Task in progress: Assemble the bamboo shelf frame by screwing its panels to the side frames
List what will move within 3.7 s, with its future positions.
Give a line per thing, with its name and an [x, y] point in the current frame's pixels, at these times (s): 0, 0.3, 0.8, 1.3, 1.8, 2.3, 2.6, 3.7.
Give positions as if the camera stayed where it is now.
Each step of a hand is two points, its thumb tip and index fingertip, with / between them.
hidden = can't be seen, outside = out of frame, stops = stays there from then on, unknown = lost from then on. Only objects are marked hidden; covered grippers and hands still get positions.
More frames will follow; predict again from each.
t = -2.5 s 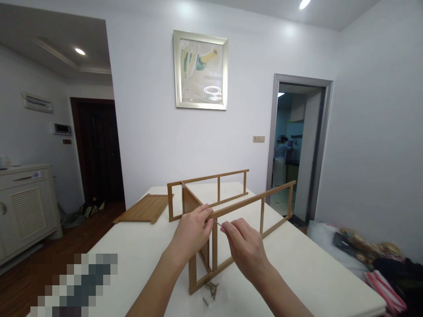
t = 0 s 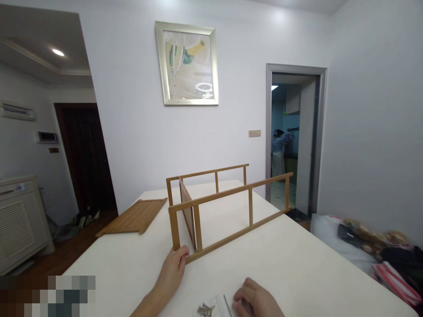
bamboo shelf frame assembly: [217, 207] [213, 206] [213, 208] [217, 207] [221, 206] [223, 206] [223, 205] [225, 203]
left hand: [183, 255]/[189, 258] [176, 256]/[180, 259] [172, 259]/[176, 262] [167, 249]/[173, 240] [169, 249]/[170, 238] [172, 252]/[172, 241] [172, 252]/[173, 241] [188, 256]/[191, 247]
right hand: [243, 296]/[236, 299] [239, 246]/[233, 245] [250, 229]/[249, 225] [248, 232]/[249, 235] [249, 240]/[251, 244] [249, 240]/[251, 243] [249, 239]/[250, 242] [263, 252]/[263, 250]

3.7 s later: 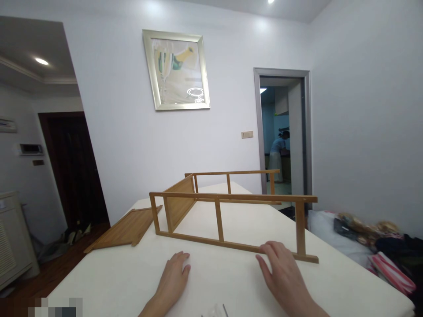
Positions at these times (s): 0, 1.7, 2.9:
bamboo shelf frame assembly: [219, 205] [216, 203] [206, 202]
left hand: [184, 265]/[187, 255] [222, 256]/[216, 242] [213, 260]/[213, 261]

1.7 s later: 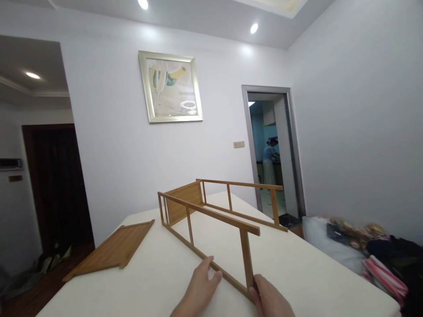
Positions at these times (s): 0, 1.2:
bamboo shelf frame assembly: [210, 214] [201, 214]
left hand: [218, 271]/[211, 256] [209, 276]/[208, 278]

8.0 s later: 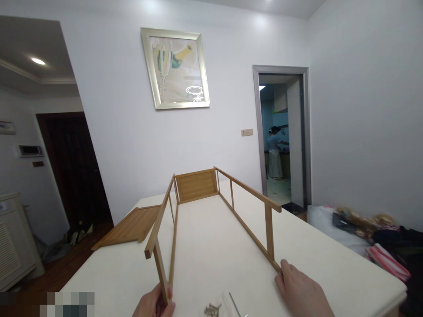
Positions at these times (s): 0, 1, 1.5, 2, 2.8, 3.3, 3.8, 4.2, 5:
right hand: [284, 272]/[282, 275] [282, 274]/[282, 280] [282, 274]/[282, 280] [281, 271]/[282, 277] [281, 271]/[280, 274] [243, 304]/[231, 294] outside/[215, 314] [232, 305]/[220, 293] [231, 288]/[226, 297]

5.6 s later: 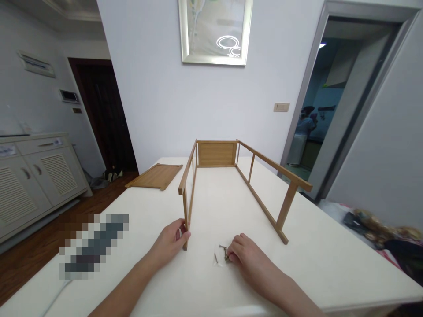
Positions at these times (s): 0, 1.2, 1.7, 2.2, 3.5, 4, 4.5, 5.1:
bamboo shelf panel: [156, 176] [156, 176] [156, 176] [156, 176] hidden [157, 177] [160, 184] [159, 182]
right hand: [237, 252]/[231, 261] [224, 244]/[220, 252] [235, 238]/[230, 244] [238, 244]/[236, 252] [284, 234]/[284, 238] [287, 233]/[288, 239] [281, 236]/[283, 242] [261, 237]/[257, 236]

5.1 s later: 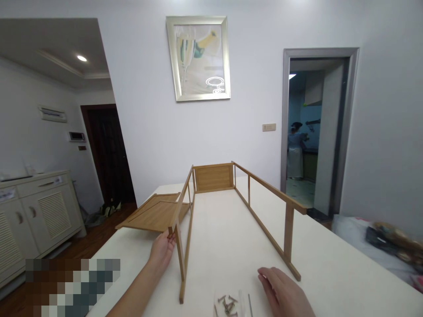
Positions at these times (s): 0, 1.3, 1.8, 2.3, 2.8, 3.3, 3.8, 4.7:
bamboo shelf panel: [153, 216] hidden [225, 238] [275, 220] [244, 213] [226, 215] [214, 218] [218, 210]
right hand: [265, 275]/[261, 274] [265, 276]/[259, 278] [253, 301]/[245, 255] [257, 256]/[256, 263] [249, 245]/[248, 248] [239, 248]/[234, 248] [237, 249]/[228, 240] [241, 248]/[238, 248]

